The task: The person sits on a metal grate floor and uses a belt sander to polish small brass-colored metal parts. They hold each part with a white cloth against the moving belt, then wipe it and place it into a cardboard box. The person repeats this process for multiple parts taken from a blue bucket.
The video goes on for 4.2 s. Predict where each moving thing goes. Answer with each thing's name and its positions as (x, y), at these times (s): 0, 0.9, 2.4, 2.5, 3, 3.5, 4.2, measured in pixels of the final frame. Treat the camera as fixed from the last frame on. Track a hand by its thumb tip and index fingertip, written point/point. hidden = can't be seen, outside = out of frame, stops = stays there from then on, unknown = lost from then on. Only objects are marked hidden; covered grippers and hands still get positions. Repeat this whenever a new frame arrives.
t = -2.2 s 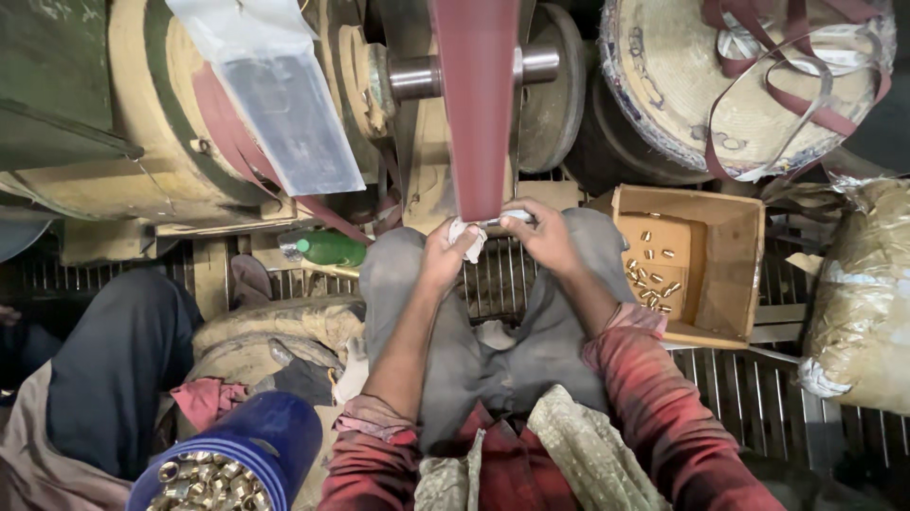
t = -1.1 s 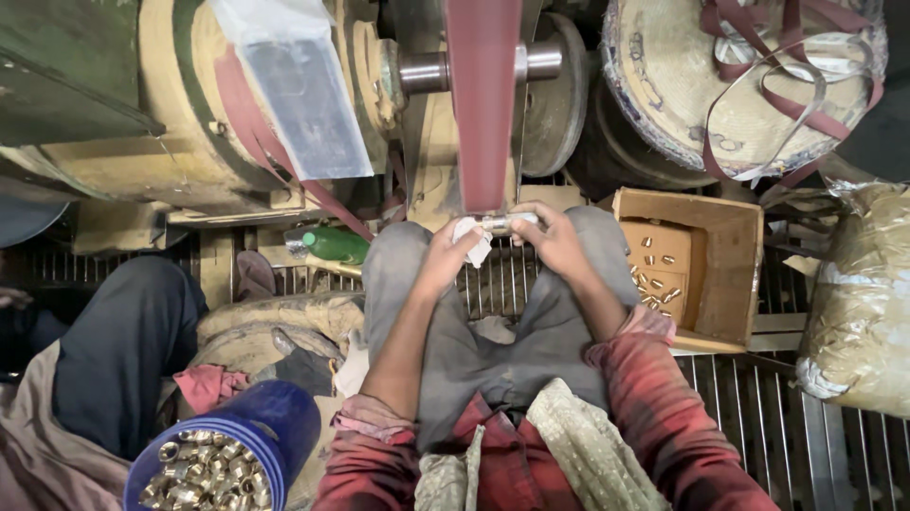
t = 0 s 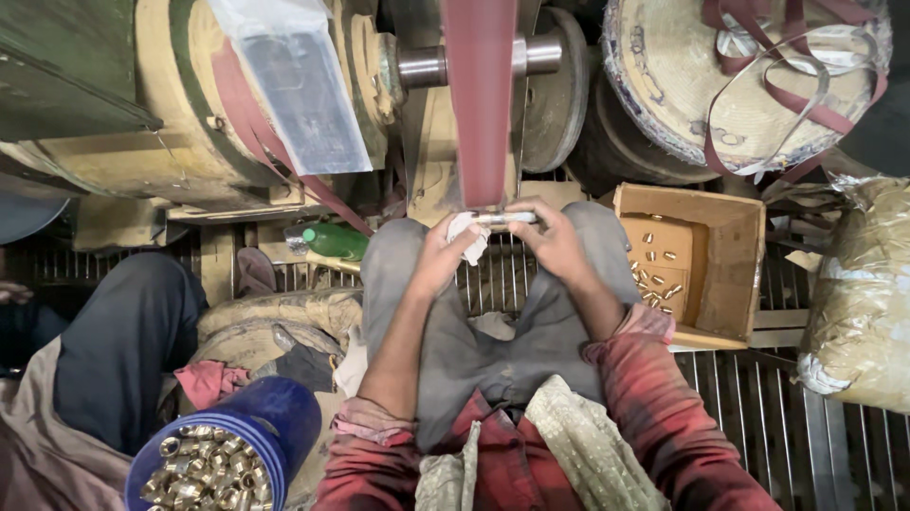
white cloth: (469, 237) (472, 233) (413, 282) (358, 306) (214, 432) (213, 443) (400, 305)
white-handled holder rod: (519, 217) (515, 212) hidden hidden hidden (698, 227) (469, 287)
small brass fitting: (489, 219) (490, 216) (597, 217) (650, 212) hidden hidden hidden
left hand: (476, 226)/(480, 218) (479, 214)/(484, 212) (423, 283)/(416, 260) (366, 306)/(358, 280) (236, 429)/(214, 418) (227, 443)/(206, 432) (407, 290)/(416, 275)
right hand: (508, 223)/(507, 209) (502, 191)/(499, 206) (600, 235)/(603, 227) (650, 221)/(651, 228) (657, 242)/(656, 258) (684, 230)/(682, 235) (455, 302)/(456, 275)

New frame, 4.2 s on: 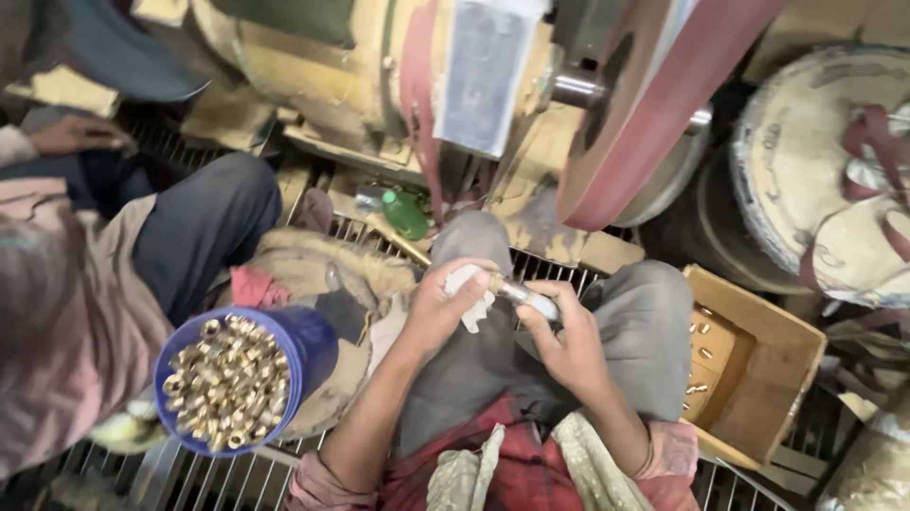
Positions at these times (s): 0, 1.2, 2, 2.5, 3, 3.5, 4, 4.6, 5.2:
white cloth: (469, 294) (544, 261) (547, 254) (546, 258) (544, 259) (546, 252) (545, 258) stops
white-handled holder rod: (540, 304) (599, 260) (600, 251) (602, 256) (600, 256) (586, 250) (599, 258) (601, 251) (599, 259)
small brass fitting: (509, 290) (570, 254) stops
left hand: (483, 283)/(493, 273) (556, 253)/(563, 253) (560, 241)/(566, 244) (555, 250)/(560, 249) (554, 249)/(560, 246) (557, 242)/(564, 238) (556, 249)/(560, 249) (558, 243)/(565, 241) (554, 253)/(557, 246)
right hand: (522, 311)/(531, 288) (589, 259)/(587, 249) (587, 243)/(584, 237) (588, 256)/(591, 244) (586, 246)/(583, 245) (595, 227)/(578, 250) (589, 256)/(586, 246) (585, 242)/(582, 242) (587, 262)/(593, 246)

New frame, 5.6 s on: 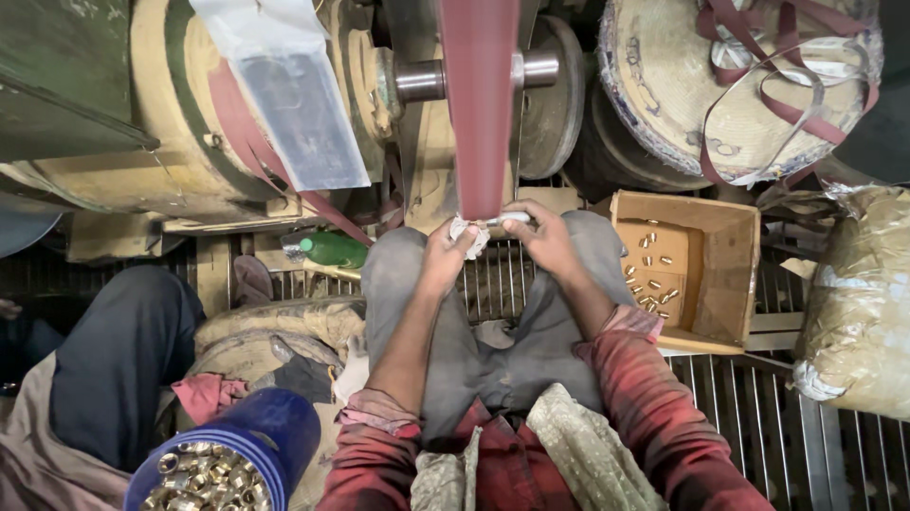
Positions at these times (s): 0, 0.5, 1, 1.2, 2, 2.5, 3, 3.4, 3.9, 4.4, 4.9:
white cloth: (469, 236) (469, 234) (467, 239) (467, 239) (463, 241) (348, 319) (204, 448) (207, 442) (351, 333) (401, 334) (409, 324)
white-handled holder rod: (515, 217) (508, 218) (508, 224) (518, 220) (513, 229) (575, 234) (631, 239) (671, 243) (485, 292) (441, 319) (460, 308)
small brass fitting: (488, 223) (486, 223) (485, 224) (488, 223) (484, 229) (627, 222) hidden hidden hidden hidden hidden
small brass fitting: hidden hidden hidden hidden hidden hidden hidden hidden (375, 332) (415, 322) (434, 308)
left hand: (475, 224)/(481, 218) (475, 221)/(480, 214) (475, 228)/(477, 223) (474, 231)/(478, 224) (474, 230)/(480, 221) (357, 304)/(359, 297) (220, 443)/(194, 436) (209, 451)/(191, 431) (366, 337)/(355, 322) (409, 336)/(408, 311) (412, 325)/(413, 296)
right hand: (503, 221)/(501, 211) (501, 199)/(498, 217) (512, 199)/(503, 220) (506, 223)/(506, 213) (497, 224)/(500, 232) (618, 230)/(616, 246) (642, 259)/(642, 272) (651, 240)/(652, 246) (481, 305)/(477, 280) (435, 330)/(426, 310) (456, 303)/(451, 303)

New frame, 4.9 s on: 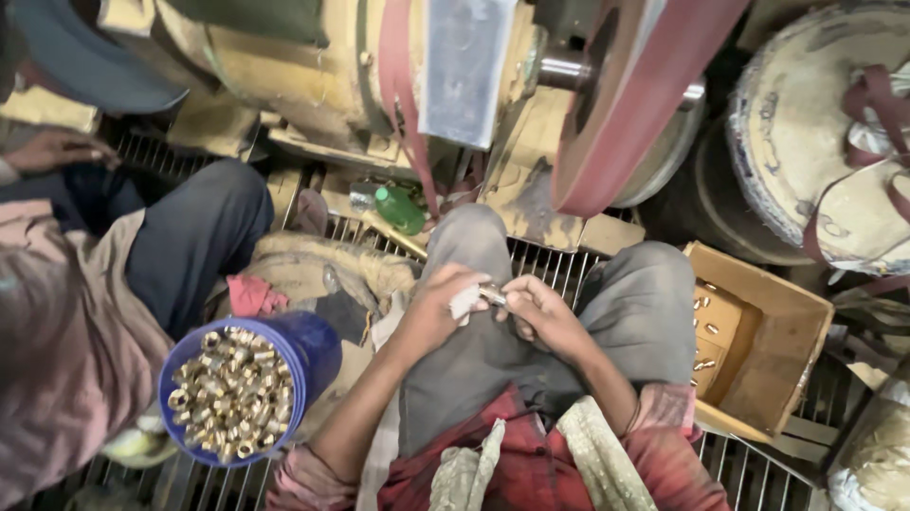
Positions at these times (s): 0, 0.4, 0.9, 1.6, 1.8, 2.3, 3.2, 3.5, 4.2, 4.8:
white cloth: (466, 301) (443, 277) (528, 274) (541, 245) stops
white-handled holder rod: (515, 305) (587, 297) (588, 290) (595, 238) (595, 236) (593, 236) (596, 238) (595, 238) (595, 248) (592, 241)
small brass fitting: (492, 295) (559, 279) (556, 279) (565, 235) stops
left hand: (468, 303)/(480, 277) (451, 287)/(440, 252) (544, 282)/(546, 266) (551, 231)/(560, 233) (551, 232)/(558, 232) (552, 230)/(557, 232) (552, 232)/(560, 235) (554, 231)/(561, 233) (547, 246)/(549, 233) (550, 235)/(557, 233)
right hand: (513, 298)/(507, 297) (572, 297)/(576, 281) (570, 289)/(570, 278) (581, 233)/(580, 225) (579, 229)/(578, 225) (579, 235)/(579, 225) (588, 225)/(580, 233) (585, 224)/(579, 229) (582, 248)/(585, 234) (582, 240)/(583, 231)

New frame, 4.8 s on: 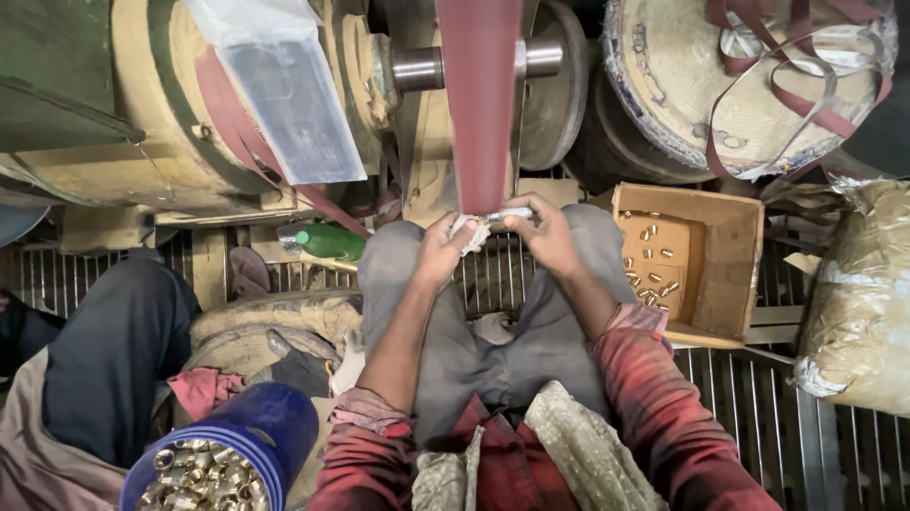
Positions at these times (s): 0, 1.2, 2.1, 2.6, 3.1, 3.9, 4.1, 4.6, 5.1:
white cloth: (469, 233) (470, 232) (471, 230) (469, 235) (475, 234) (473, 252) (474, 243) (473, 231) (476, 229)
white-handled holder rod: (515, 213) (516, 210) (515, 208) (519, 218) (518, 212) (520, 244) (522, 229) (517, 208) (519, 216)
small brass fitting: (488, 217) (487, 215) (489, 215) (491, 220) (490, 217) (492, 237) (492, 229) (489, 213) (492, 215)
left hand: (475, 219)/(482, 214) (472, 221)/(482, 213) (475, 212)/(484, 211) (472, 224)/(480, 219) (476, 217)/(486, 215) (476, 239)/(484, 236) (474, 234)/(484, 228) (477, 213)/(489, 212) (484, 211)/(491, 200)
right hand: (504, 216)/(503, 206) (504, 217)/(508, 202) (504, 195)/(500, 205) (507, 219)/(508, 213) (504, 205)/(502, 206) (504, 251)/(507, 236) (510, 240)/(510, 224) (501, 210)/(498, 201) (504, 213)/(503, 213)

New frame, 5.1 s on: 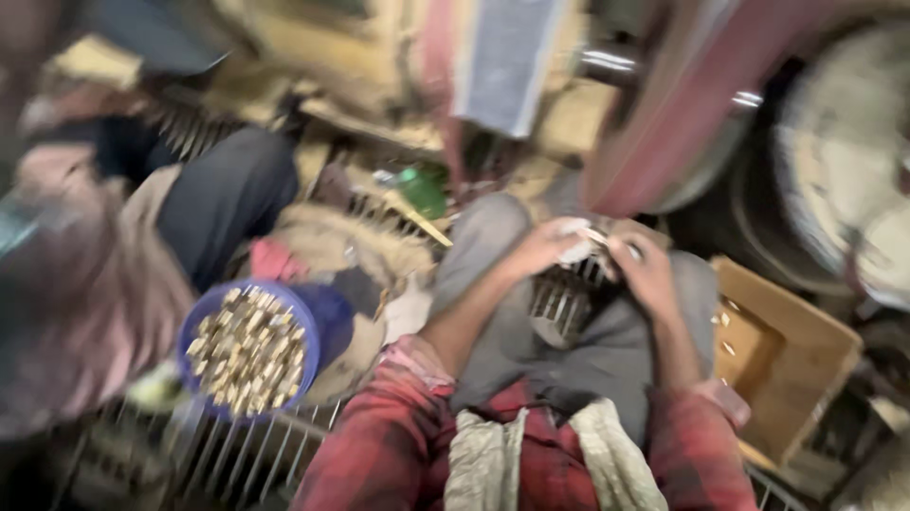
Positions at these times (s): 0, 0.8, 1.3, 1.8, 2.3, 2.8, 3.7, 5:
white cloth: (574, 241) (271, 320) (260, 332) (424, 296) (467, 303) (475, 302) (501, 254) (565, 244)
white-handled holder rod: (623, 247) hidden hidden (541, 307) (523, 310) (518, 313) (619, 312) (622, 241)
small brass fitting: hidden hidden hidden (449, 293) (494, 304) (495, 308) (581, 288) (589, 238)
left hand: (592, 228)/(600, 221) (291, 320)/(276, 311) (284, 340)/(259, 325) (442, 309)/(437, 282) (483, 321)/(485, 296) (478, 310)/(486, 285) (507, 270)/(504, 243) (577, 231)/(585, 231)
right hand: (610, 238)/(606, 238) (761, 289)/(761, 287) (752, 289)/(754, 285) (542, 321)/(539, 293) (511, 321)/(510, 299) (505, 317)/(504, 305) (603, 315)/(599, 298) (610, 230)/(606, 226)

